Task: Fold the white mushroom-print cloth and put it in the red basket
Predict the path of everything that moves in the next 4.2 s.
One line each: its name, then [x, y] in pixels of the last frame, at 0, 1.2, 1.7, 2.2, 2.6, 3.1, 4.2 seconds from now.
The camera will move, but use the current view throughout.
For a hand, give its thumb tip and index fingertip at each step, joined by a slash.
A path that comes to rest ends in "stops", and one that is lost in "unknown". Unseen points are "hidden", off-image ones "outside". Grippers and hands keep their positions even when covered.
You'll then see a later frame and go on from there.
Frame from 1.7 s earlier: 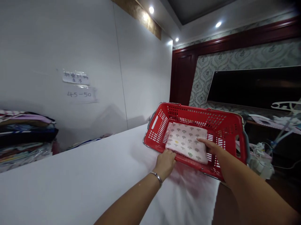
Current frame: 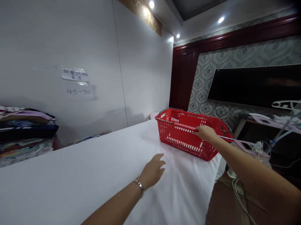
red plastic basket: [193, 133] hidden hidden hidden [124, 175] stops

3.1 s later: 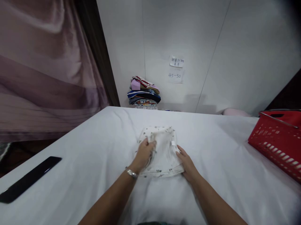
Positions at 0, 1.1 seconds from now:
white cloth with small colorful prints: [160, 152] [171, 148]
right hand: [177, 152]/[176, 145] [253, 107]/[254, 104]

